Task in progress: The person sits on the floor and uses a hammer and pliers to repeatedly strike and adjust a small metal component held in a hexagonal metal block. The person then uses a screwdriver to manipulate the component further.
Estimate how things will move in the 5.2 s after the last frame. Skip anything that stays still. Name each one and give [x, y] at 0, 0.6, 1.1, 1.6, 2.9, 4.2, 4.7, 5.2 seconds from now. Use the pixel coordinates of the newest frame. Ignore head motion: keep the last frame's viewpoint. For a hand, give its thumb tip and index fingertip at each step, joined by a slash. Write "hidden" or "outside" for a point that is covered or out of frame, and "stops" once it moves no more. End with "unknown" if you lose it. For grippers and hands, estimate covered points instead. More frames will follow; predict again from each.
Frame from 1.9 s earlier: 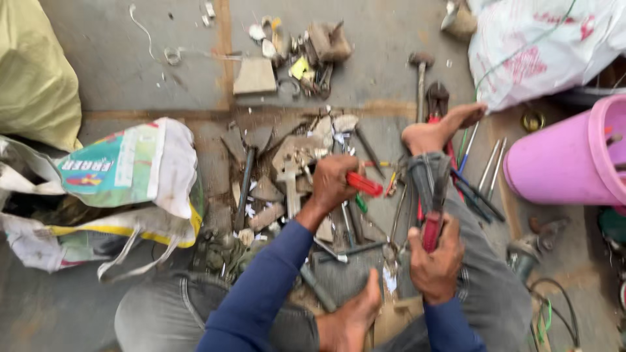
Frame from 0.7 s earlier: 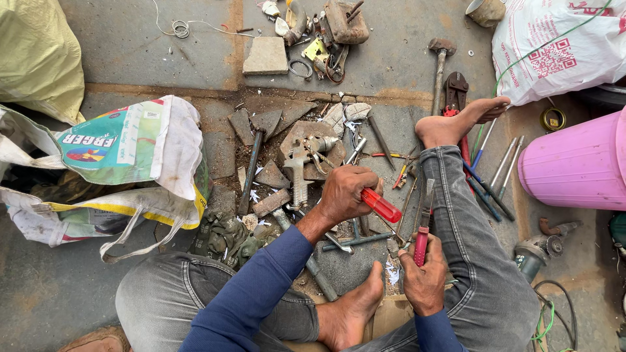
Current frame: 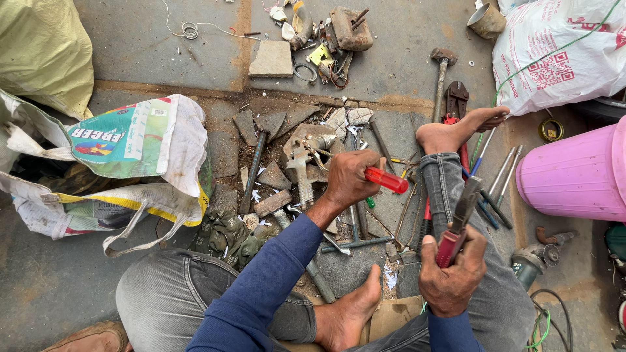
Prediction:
red-handled screwdriver: [370, 174] [378, 173] [369, 171] [379, 182] [345, 177] [312, 159] [295, 173] [292, 168]
pink-handled pliers: [457, 228] [610, 319] [433, 217] [425, 217] [398, 208] [399, 196] [370, 212] [362, 210]
left hand: [385, 163]/[374, 172] [390, 165]/[380, 171] [382, 165]/[370, 167] [391, 176]/[379, 178] [356, 178]/[342, 173] [323, 161]/[307, 159] [307, 170]/[290, 170] [304, 168]/[290, 163]
right hand: [428, 237]/[453, 231] [556, 264]/[608, 270] [415, 237]/[431, 229] [405, 236]/[418, 228] [380, 230]/[394, 220] [370, 203]/[389, 191] [344, 230]/[364, 222] [331, 224]/[348, 218]

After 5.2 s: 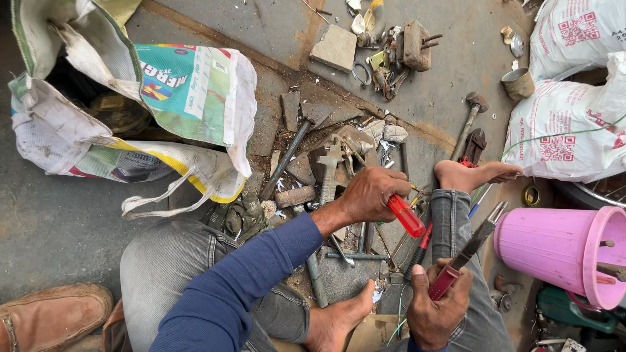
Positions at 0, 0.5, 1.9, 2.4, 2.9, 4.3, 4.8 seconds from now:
red-handled screwdriver: [393, 201] [382, 164] [362, 109] [438, 153] [443, 186] [471, 134] [417, 62]
pink-handled pliers: [457, 264] [412, 231] [389, 179] [396, 199] hidden outside [457, 195]
small metal tap fitting: [354, 149] [354, 149] [354, 149] [354, 149] [354, 149] [375, 132] [388, 141]
threaded pipe wrench jaw: [331, 170] [331, 170] [331, 170] [331, 170] [331, 170] [339, 146] [329, 102]
left hand: [405, 205]/[395, 198] [399, 165]/[392, 166] [373, 108]/[377, 100] [469, 163]/[442, 160] [460, 196]/[442, 182] [485, 145]/[466, 135] [459, 67]/[423, 79]
right hand: [417, 266]/[438, 266] [389, 243]/[405, 230] [379, 198]/[398, 188] [384, 200]/[398, 185] [501, 133]/[589, 141] outside [435, 217]/[438, 207]

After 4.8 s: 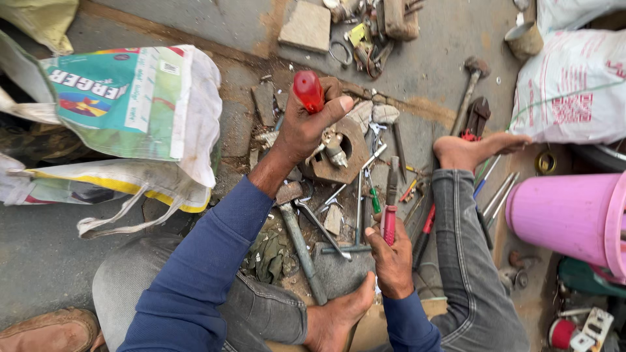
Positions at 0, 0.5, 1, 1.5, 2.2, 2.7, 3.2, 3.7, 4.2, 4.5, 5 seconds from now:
red-handled screwdriver: [310, 102] [356, 118] [300, 126] [339, 118] [501, 85] [574, 85] [561, 89] [584, 95] [595, 97] [592, 90] [591, 83]
pink-handled pliers: [390, 206] [377, 195] [380, 195] [449, 236] [509, 268] [537, 278] [528, 275] stops
small metal tap fitting: [333, 149] [333, 149] [350, 145] [371, 148] [408, 147] stops
left hand: [348, 103]/[320, 115] [366, 116]/[361, 110] [318, 128]/[323, 110] [364, 124]/[371, 123] [518, 100]/[491, 105] [582, 109]/[563, 111] [567, 115]/[550, 108] [609, 116]/[578, 109] outside/[559, 117] outside/[562, 111] outside/[560, 105]
right hand: [369, 230]/[374, 218] [366, 217]/[373, 211] [374, 221]/[381, 214] [443, 264]/[448, 248] [506, 298]/[503, 277] [535, 308]/[530, 282] [527, 306]/[521, 279] stops

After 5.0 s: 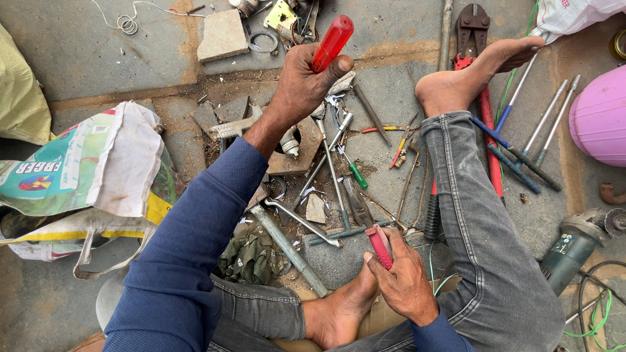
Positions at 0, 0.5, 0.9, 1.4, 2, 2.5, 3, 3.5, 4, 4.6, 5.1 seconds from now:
red-handled screwdriver: [321, 63] [326, 61] [324, 58] [313, 73] [302, 60] [316, 62] [322, 65] [323, 65] [327, 65] [332, 80] [330, 88]
pink-handled pliers: [373, 228] [373, 227] [374, 225] [404, 195] [410, 179] [418, 180] [415, 181] [415, 180] [415, 179] [423, 171] [393, 118]
left hand: [347, 69]/[331, 80] [353, 69]/[335, 79] [353, 64]/[337, 75] [345, 75]/[314, 94] [335, 60]/[307, 84] [347, 66]/[319, 87] [353, 71]/[326, 89] [356, 71]/[326, 91] [359, 71]/[328, 91] [366, 90]/[334, 101] [364, 97]/[337, 112]
right hand: [366, 254]/[373, 231] [366, 253]/[374, 228] [367, 252]/[375, 228] [388, 224]/[405, 201] [394, 210]/[412, 188] [401, 211]/[420, 186] [398, 211]/[417, 185] [399, 211]/[420, 185] [400, 208]/[419, 182] [406, 200]/[424, 178] [406, 148]/[428, 123]

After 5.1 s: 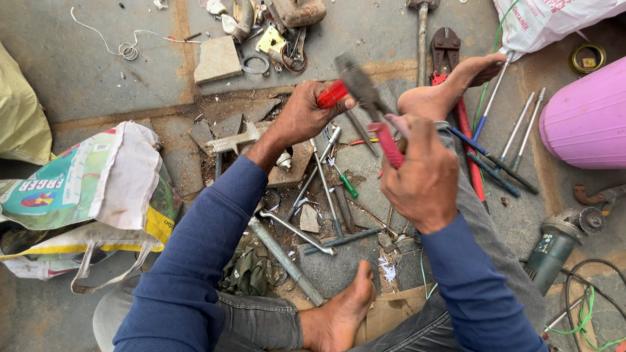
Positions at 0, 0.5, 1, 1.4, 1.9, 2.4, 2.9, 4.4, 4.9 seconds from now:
red-handled screwdriver: [324, 100] [323, 97] [278, 77] [302, 78] [306, 79] [314, 73] [311, 71] [316, 80] [308, 80]
pink-handled pliers: [377, 121] [492, 137] [407, 169] [401, 165] [402, 164] [402, 163] [403, 162] [413, 116] [553, 67]
left hand: [353, 106]/[330, 120] [347, 104]/[323, 118] [306, 73]/[283, 100] [330, 73]/[306, 97] [335, 74]/[312, 96] [323, 78]/[330, 61] [321, 76]/[326, 74] [336, 85]/[332, 77] [328, 83]/[323, 80]
right hand: [389, 146]/[406, 124] [412, 134]/[416, 129] [394, 198]/[413, 177] [392, 195]/[407, 173] [392, 195]/[410, 172] [391, 195]/[409, 171] [393, 192]/[410, 168] [391, 123]/[414, 84] [470, 96]/[505, 76]

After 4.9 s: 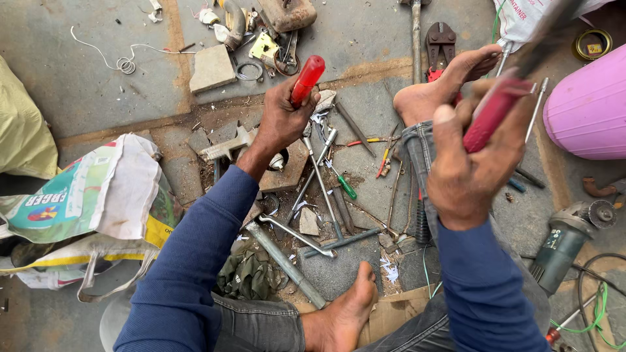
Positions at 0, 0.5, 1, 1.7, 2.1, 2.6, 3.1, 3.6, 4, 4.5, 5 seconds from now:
red-handled screwdriver: [299, 95] [261, 104] [248, 159] [251, 156] [261, 112] [253, 108] [244, 113] [249, 114] [255, 114] stops
pink-handled pliers: [511, 86] [403, 171] [391, 195] [382, 201] [380, 200] [378, 199] [374, 201] [371, 202] stops
threaded pipe wrench jaw: [227, 148] [227, 148] [227, 148] [237, 130] [228, 122] stops
left hand: [318, 97]/[313, 94] [281, 109]/[269, 109] [288, 168]/[262, 136] [287, 170]/[277, 140] [288, 105]/[265, 126] [284, 98]/[265, 110] [275, 99]/[259, 116] [282, 103]/[263, 118] [288, 103]/[270, 119] [289, 104]/[270, 120] [293, 107]/[272, 122]
right hand: [439, 113]/[469, 95] [389, 206]/[403, 182] [383, 227]/[397, 205] [375, 232]/[390, 210] [374, 228]/[389, 208] [372, 227]/[386, 205] [369, 230]/[383, 208] stops

